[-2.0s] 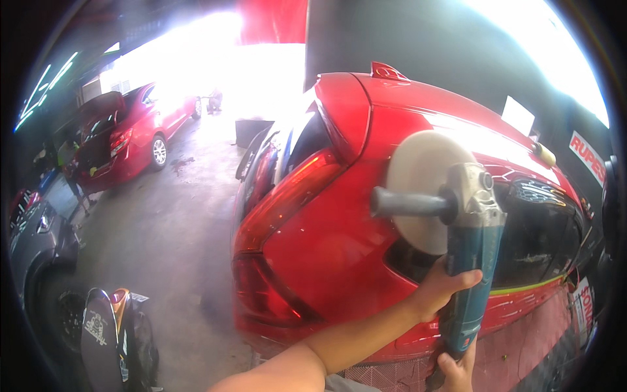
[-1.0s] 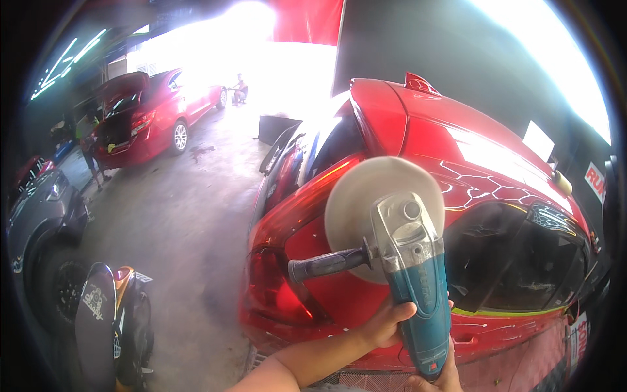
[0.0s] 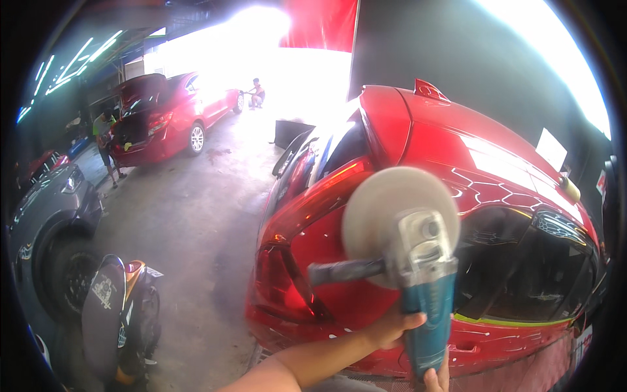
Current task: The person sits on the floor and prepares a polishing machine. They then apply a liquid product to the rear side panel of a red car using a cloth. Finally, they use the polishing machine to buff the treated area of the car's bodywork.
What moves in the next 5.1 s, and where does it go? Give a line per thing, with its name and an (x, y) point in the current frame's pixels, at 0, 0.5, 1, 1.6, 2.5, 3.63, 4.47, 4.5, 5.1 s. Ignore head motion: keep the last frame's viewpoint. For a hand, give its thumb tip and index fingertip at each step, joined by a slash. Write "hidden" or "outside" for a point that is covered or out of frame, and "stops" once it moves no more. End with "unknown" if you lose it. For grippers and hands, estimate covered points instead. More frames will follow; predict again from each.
teal rotary polisher with white pad: (426, 278) (440, 289) (445, 284) (425, 292) (516, 245) (423, 259) (319, 317) (328, 319) (351, 322)
left hand: (422, 317)/(444, 297) (438, 325)/(452, 306) (442, 322)/(457, 305) (420, 334)/(443, 309) (517, 274)/(515, 280) (426, 301)/(444, 285) (333, 352)/(368, 319) (339, 354)/(372, 321) (368, 366)/(392, 334)
right hand: (432, 369)/(438, 337) (434, 372)/(440, 345) (433, 371)/(443, 343) (425, 376)/(436, 341) (491, 347)/(476, 335) (416, 386)/(446, 337) (365, 388)/(385, 347) (366, 388)/(386, 349) (353, 387)/(379, 361)

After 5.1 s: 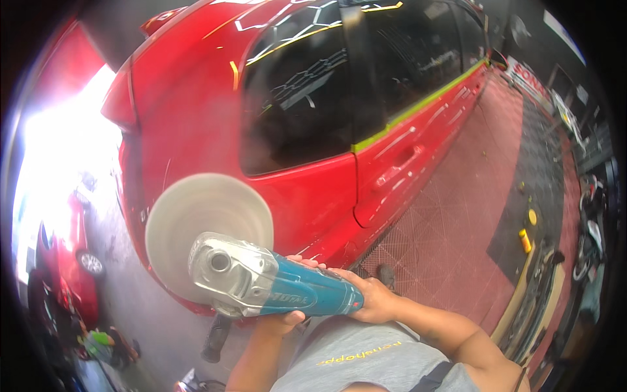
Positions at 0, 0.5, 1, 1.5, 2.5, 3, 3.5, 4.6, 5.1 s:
teal rotary polisher with white pad: (257, 281) (356, 239) (274, 300) (321, 260) (361, 225) (426, 155) (337, 226) (402, 178) (433, 145)
left hand: (306, 313)/(300, 251) (385, 285)/(382, 261) (309, 330)/(298, 286) (333, 336)/(305, 304) (333, 309)/(311, 277) (401, 238)/(385, 218) (312, 318)/(296, 286) (375, 248)/(350, 208) (412, 213)/(397, 194)
right hand: (342, 310)/(332, 269) (382, 318)/(383, 286) (316, 339)/(316, 280) (321, 319)/(337, 268) (367, 256)/(353, 230) (428, 170)/(414, 162) (345, 258)/(338, 224) (419, 190)/(389, 178) (446, 149)/(428, 147)

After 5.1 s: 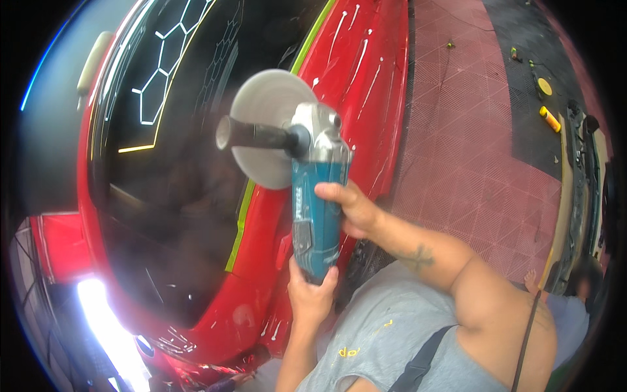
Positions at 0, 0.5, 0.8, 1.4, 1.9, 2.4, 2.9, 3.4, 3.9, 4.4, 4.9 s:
teal rotary polisher with white pad: (319, 165) (285, 243) (265, 289) (286, 212) (273, 235) (261, 271) (298, 173) (319, 118) (271, 260) (279, 239) (327, 104)
left hand: (333, 269)/(310, 251) (312, 326)/(287, 307) (293, 356)/(270, 338) (308, 309)/(277, 287) (296, 322)/(268, 303) (273, 346)/(242, 324) (301, 288)/(259, 261) (317, 240)/(272, 213) (285, 337)/(247, 317) (285, 325)/(251, 302) (316, 228)/(275, 199)
right hand: (318, 188)/(302, 189) (280, 280)/(269, 263) (261, 331)/(252, 311) (284, 248)/(268, 233) (265, 277)/(251, 257) (259, 314)/(242, 290) (306, 205)/(271, 193) (328, 141)/(290, 135) (274, 298)/(249, 276) (282, 275)/(254, 255) (334, 128)/(296, 123)

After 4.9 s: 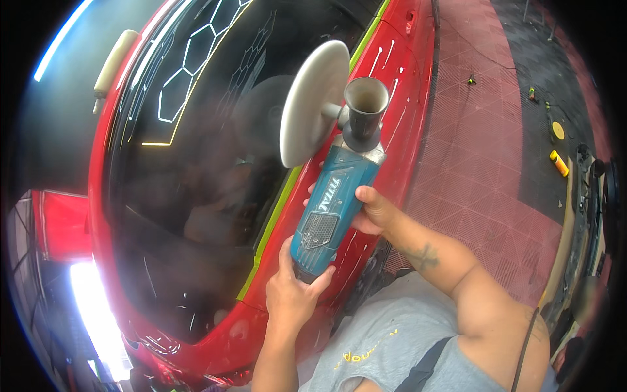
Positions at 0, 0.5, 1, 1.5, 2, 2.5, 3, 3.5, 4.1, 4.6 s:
teal rotary polisher with white pad: (353, 159) (297, 276) (255, 347) (289, 297) (331, 231) (326, 211) (289, 286) (308, 265) (310, 258) (311, 257)
left hand: (329, 270)/(294, 240) (300, 353)/(265, 330) outside/(247, 377) (296, 365)/(272, 342) (330, 317)/(302, 297) (328, 311)/(310, 296) (293, 357)/(267, 334) (292, 340)/(266, 314) (301, 335)/(273, 308) (312, 337)/(286, 313)
right hand: (358, 189)/(321, 171) (299, 316)/(274, 288) (257, 382)/(242, 361) (287, 335)/(272, 311) (331, 261)/(312, 248) (324, 244)/(309, 233) (290, 318)/(272, 298) (308, 293)/(289, 275) (313, 285)/(293, 264) (312, 281)/(299, 263)

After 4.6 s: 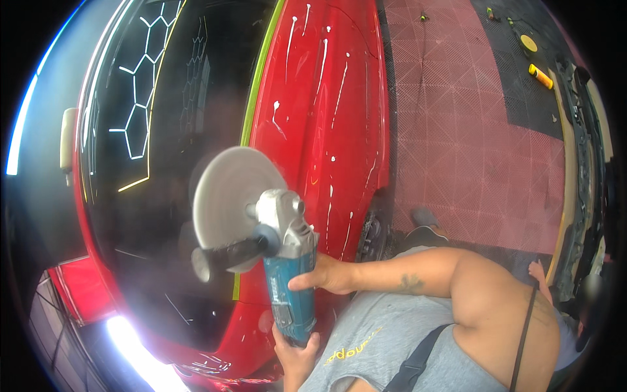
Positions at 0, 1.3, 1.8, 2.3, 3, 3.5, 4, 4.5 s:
teal rotary polisher with white pad: (288, 255) (286, 343) (287, 341) (288, 361) (295, 364) (277, 349) (265, 383) (275, 361)
left hand: (316, 333)/(286, 315) (320, 378)/(298, 367) (312, 381)/(285, 369) (321, 390)/(300, 382) (331, 388)/(310, 380) (329, 373)/(312, 367) outside (321, 382)/(307, 367)
right hand: (288, 284)/(275, 266) (285, 376)/(278, 362) (291, 373)/(275, 356) (291, 391)/(281, 369) (297, 391)/(290, 371) (275, 384)/(269, 364) outside/(268, 383) (272, 378)/(270, 360)

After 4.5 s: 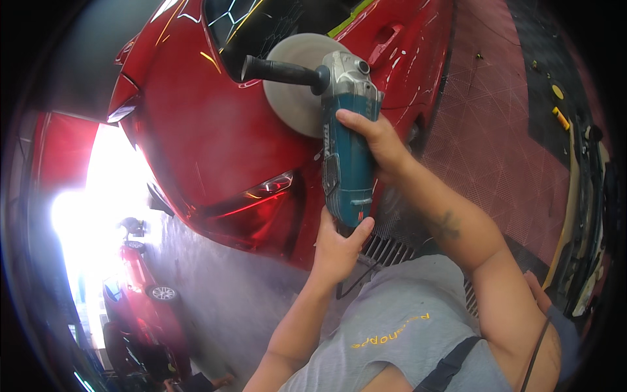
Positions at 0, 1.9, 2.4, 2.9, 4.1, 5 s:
teal rotary polisher with white pad: (350, 103) (180, 67) (223, 160) (227, 162) (362, 152) (385, 202)
left hand: (372, 221)/(346, 206) (264, 191)/(261, 190) (263, 234)/(275, 232) (253, 208)/(273, 205) (408, 232)/(379, 221) (390, 253)/(375, 252)
right hand: (340, 113)/(332, 116) (173, 130)/(216, 63) (230, 236)/(247, 152) (236, 226)/(255, 146) (363, 202)/(362, 159) (428, 216)/(396, 174)

